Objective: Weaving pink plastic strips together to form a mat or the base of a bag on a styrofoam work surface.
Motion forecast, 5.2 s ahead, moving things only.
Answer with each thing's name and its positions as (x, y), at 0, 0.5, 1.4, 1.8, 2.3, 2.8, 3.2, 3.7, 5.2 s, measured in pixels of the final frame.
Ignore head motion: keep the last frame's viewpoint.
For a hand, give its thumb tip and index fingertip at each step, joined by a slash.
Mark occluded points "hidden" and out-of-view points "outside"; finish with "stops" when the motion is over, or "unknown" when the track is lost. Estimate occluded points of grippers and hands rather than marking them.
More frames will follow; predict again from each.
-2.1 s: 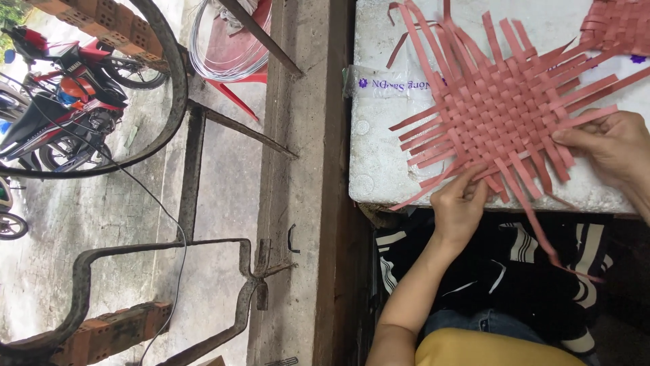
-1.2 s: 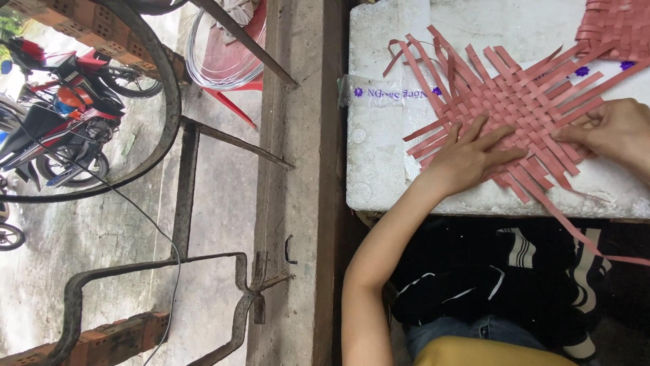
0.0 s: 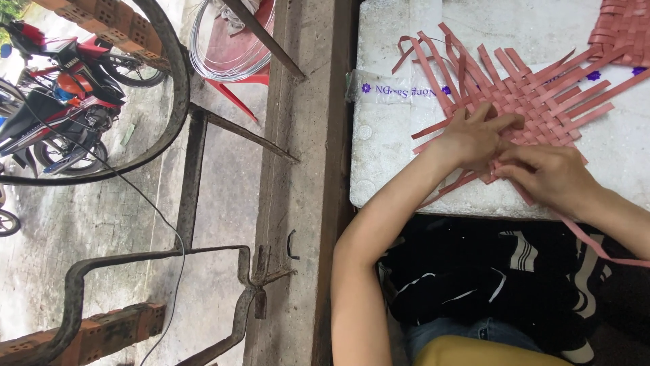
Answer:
left hand: (493, 180)/(516, 162) (488, 179)/(516, 161) (490, 181)/(512, 164) (485, 180)/(523, 157) (489, 152)/(516, 147) (468, 175)/(473, 171) (464, 178)/(466, 184) (461, 179)/(463, 182) (475, 175)/(470, 174)
right hand: (496, 175)/(499, 163) (525, 178)/(494, 173) (498, 173)/(506, 178) (516, 190)/(508, 182) (523, 182)/(511, 185) (521, 181)/(506, 180) (517, 179)/(506, 179) (523, 185)/(508, 181) (515, 173)/(503, 168)

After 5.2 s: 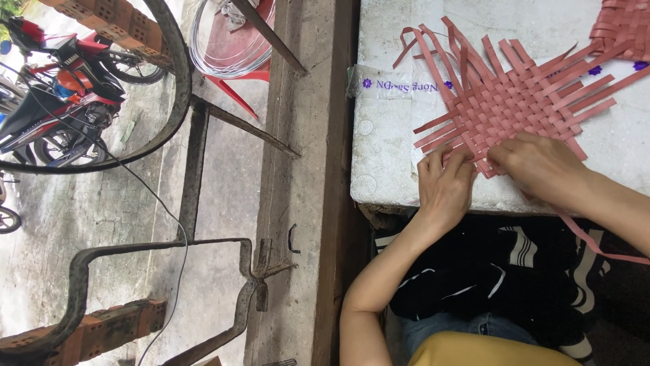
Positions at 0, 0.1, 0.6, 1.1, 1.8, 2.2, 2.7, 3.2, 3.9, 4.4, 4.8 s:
left hand: (475, 169)/(469, 168) (468, 167)/(468, 166) (508, 173)/(492, 149) (506, 172)/(509, 163) (502, 172)/(499, 154) (505, 171)/(504, 153) (510, 168)/(510, 150) (499, 171)/(507, 151) (508, 170)/(492, 154) (512, 170)/(484, 155) (506, 170)/(485, 154)
right hand: (515, 168)/(502, 163) (514, 160)/(503, 157) (507, 145)/(506, 151) (521, 203)/(516, 167) (532, 200)/(526, 193) (510, 147)/(516, 148) (520, 154)/(518, 157) (519, 172)/(516, 167) (503, 155)/(502, 145) (505, 158)/(501, 138) (506, 167)/(490, 143)

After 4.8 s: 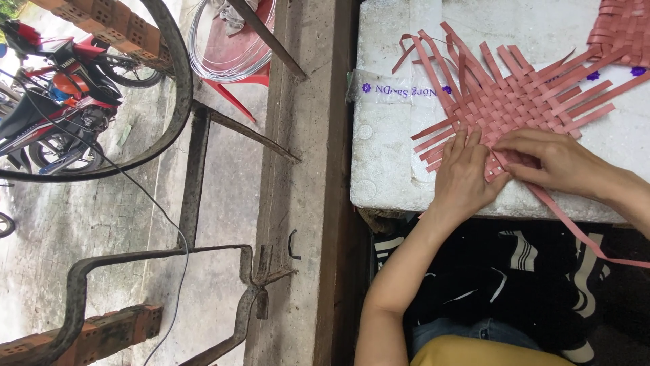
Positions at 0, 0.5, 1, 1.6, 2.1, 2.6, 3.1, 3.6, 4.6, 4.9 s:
left hand: (508, 174)/(486, 158) (511, 175)/(486, 160) (510, 175)/(486, 159) (513, 175)/(485, 161) (513, 175)/(487, 160) (511, 173)/(486, 159) (517, 179)/(490, 157) (485, 176)/(470, 162) (486, 172)/(468, 160) (490, 174)/(468, 161)
right hand: (507, 172)/(491, 148) (502, 160)/(498, 147) (506, 172)/(496, 157) (521, 173)/(512, 176) (511, 162)/(517, 178) (498, 164)/(507, 159) (507, 159)/(511, 150) (506, 164)/(505, 149) (506, 163)/(514, 158) (514, 176)/(506, 153)

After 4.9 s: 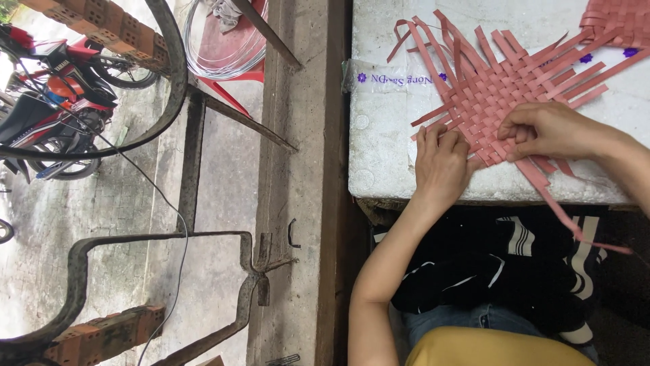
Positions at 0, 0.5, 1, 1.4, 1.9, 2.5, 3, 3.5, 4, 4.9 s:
left hand: (486, 160)/(463, 148) (485, 160)/(466, 148) (506, 147)/(504, 144) (519, 153)/(510, 136) (518, 155)/(507, 125) (521, 159)/(507, 137) (518, 162)/(500, 118) (516, 162)/(504, 149) (513, 161)/(496, 133) (514, 163)/(497, 138)
right hand: (509, 161)/(500, 139) (506, 157)/(500, 139) (528, 126)/(520, 119) (565, 166)/(554, 149) (549, 172)/(536, 155) (554, 205)/(533, 172) (552, 193)/(528, 174) (521, 132)/(512, 129) (512, 157)/(505, 139) (517, 153)/(515, 147)

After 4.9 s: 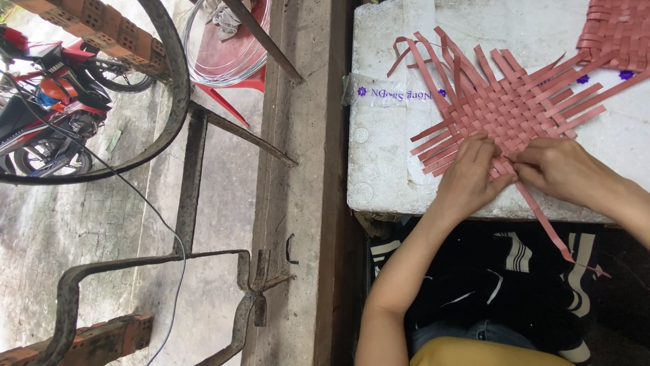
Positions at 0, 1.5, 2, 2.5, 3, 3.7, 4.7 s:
left hand: (515, 180)/(498, 155) (501, 175)/(498, 153) (517, 179)/(501, 160) stops
right hand: (517, 169)/(514, 164) (518, 156)/(515, 167) (535, 174)/(515, 167) (549, 174)/(516, 163) (535, 177)/(527, 170) (517, 178)/(513, 165) (509, 154)/(512, 144)

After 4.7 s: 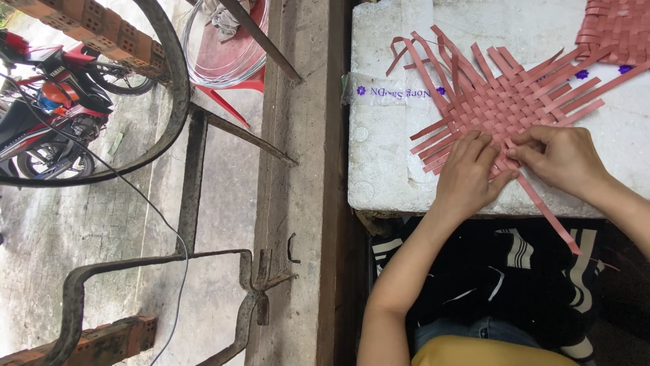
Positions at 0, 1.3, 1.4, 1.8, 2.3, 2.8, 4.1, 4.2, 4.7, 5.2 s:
pink woven mat with loose strip ends: (507, 115) (509, 117) (511, 115) (524, 108) (521, 109) (515, 106) (515, 114) (515, 115) (520, 112) (520, 111)
left hand: (517, 172)/(498, 147) (478, 175)/(475, 159) (472, 170)/(477, 158) (480, 163)/(490, 150) (464, 174)/(496, 158) (508, 141)/(499, 131) (509, 154)/(509, 154) (510, 154)/(509, 150) (511, 153)/(512, 153) (508, 154)/(507, 151)
right hand: (509, 152)/(512, 142) (517, 160)/(519, 150) (519, 159)/(523, 147) (533, 157)/(543, 146) (544, 155)/(557, 143) (517, 154)/(523, 145) (521, 162)/(519, 157) (522, 160)/(519, 156) (520, 155)/(524, 152) (519, 154)/(527, 151)

